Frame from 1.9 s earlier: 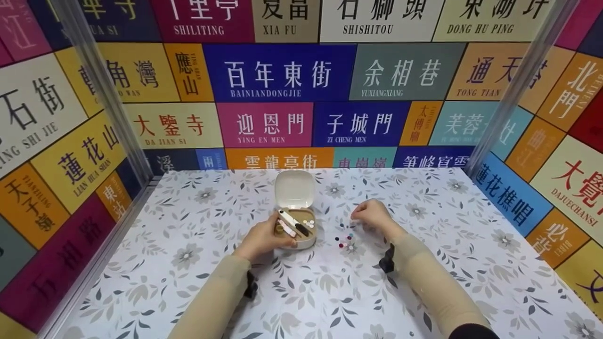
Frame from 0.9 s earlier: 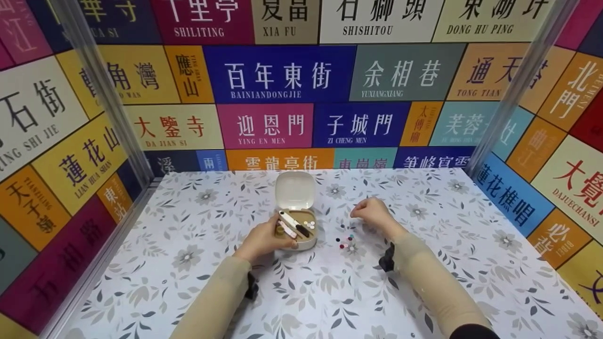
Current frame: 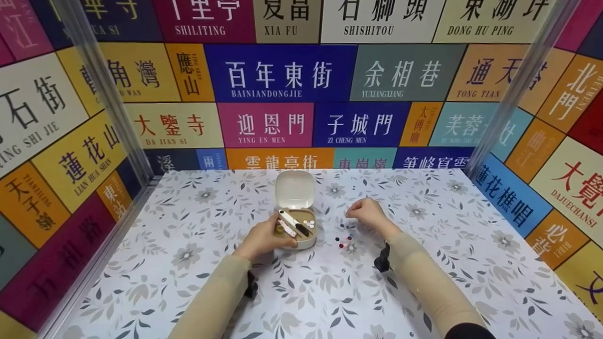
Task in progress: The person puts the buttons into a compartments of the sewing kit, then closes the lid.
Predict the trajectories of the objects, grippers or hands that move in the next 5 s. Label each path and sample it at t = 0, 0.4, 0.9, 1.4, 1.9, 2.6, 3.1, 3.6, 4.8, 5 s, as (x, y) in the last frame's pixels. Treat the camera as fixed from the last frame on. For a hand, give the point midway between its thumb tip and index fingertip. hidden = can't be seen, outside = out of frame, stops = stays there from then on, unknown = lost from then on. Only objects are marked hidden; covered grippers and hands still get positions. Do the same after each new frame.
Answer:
small black button: (347, 217) (343, 217) (340, 217) (338, 216) (336, 216) (330, 215) (327, 215) (323, 216) (314, 216) (312, 217)
right hand: (352, 210) (350, 211) (348, 210) (345, 210) (343, 210) (338, 209) (334, 210) (329, 209) (319, 210) (319, 211)

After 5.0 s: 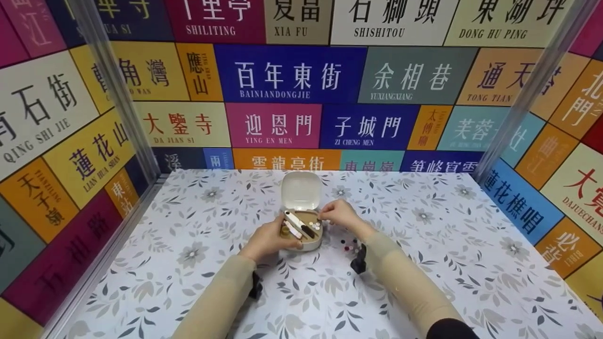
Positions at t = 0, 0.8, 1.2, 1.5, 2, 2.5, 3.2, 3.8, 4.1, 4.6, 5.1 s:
right hand: (325, 213) (321, 215) (321, 215) (321, 215) (320, 215) (320, 214) (327, 210) (350, 212) (358, 216) (363, 226) (364, 233)

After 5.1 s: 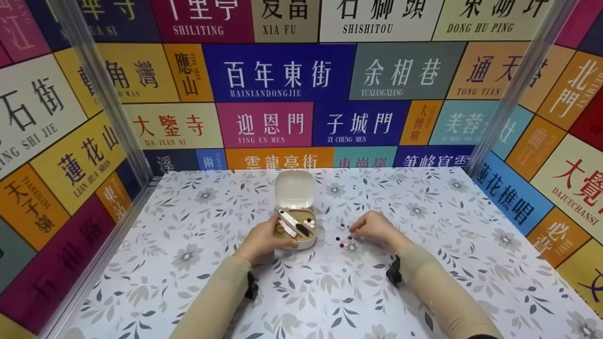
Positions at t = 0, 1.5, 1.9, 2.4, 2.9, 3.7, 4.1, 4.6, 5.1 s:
small green button: (350, 227) (353, 227) (352, 225) (352, 222) (351, 218) (348, 217) (344, 217) (341, 217) (338, 217)
right hand: (359, 229) (360, 228) (357, 223) (357, 217) (358, 213) (354, 211) (351, 211) (348, 210) (345, 210)

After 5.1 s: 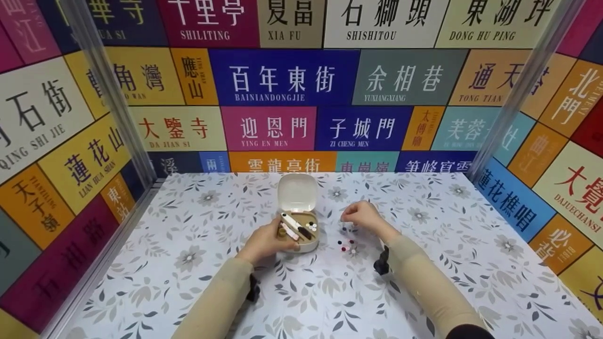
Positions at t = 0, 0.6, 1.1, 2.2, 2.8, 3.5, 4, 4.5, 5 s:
small green button: (340, 220) (336, 219) (332, 217) (324, 218) (319, 218) (317, 219) stops
right hand: (347, 214) (342, 213) (339, 212) (330, 212) (324, 212) stops

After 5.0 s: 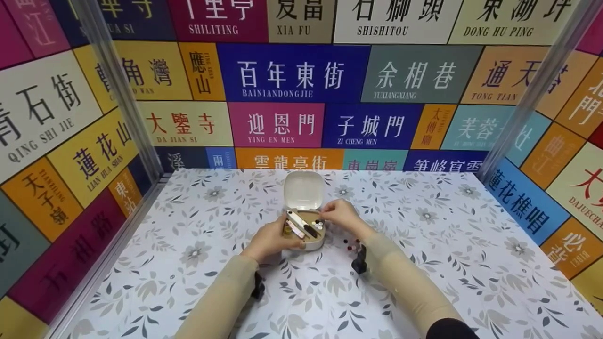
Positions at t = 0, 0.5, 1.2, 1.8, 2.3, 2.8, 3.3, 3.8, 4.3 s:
right hand: (327, 213) (330, 210) (346, 211) (357, 215) (357, 220) (356, 222) stops

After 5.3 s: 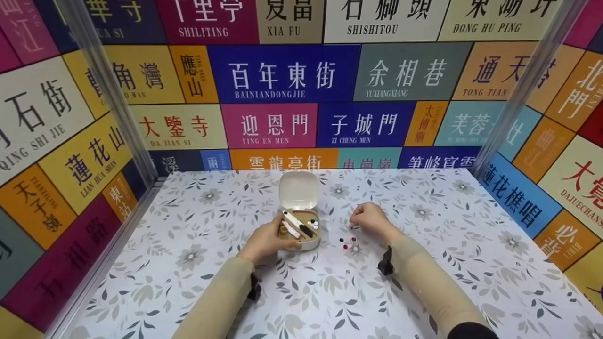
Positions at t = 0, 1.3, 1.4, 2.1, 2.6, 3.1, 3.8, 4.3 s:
small dark gray button: (351, 222) (351, 216) (350, 216) (343, 215) (337, 214) (330, 214) (324, 212) (317, 213)
right hand: (359, 216) (359, 210) (358, 210) (350, 208) (345, 208) (338, 207) (330, 207) (323, 207)

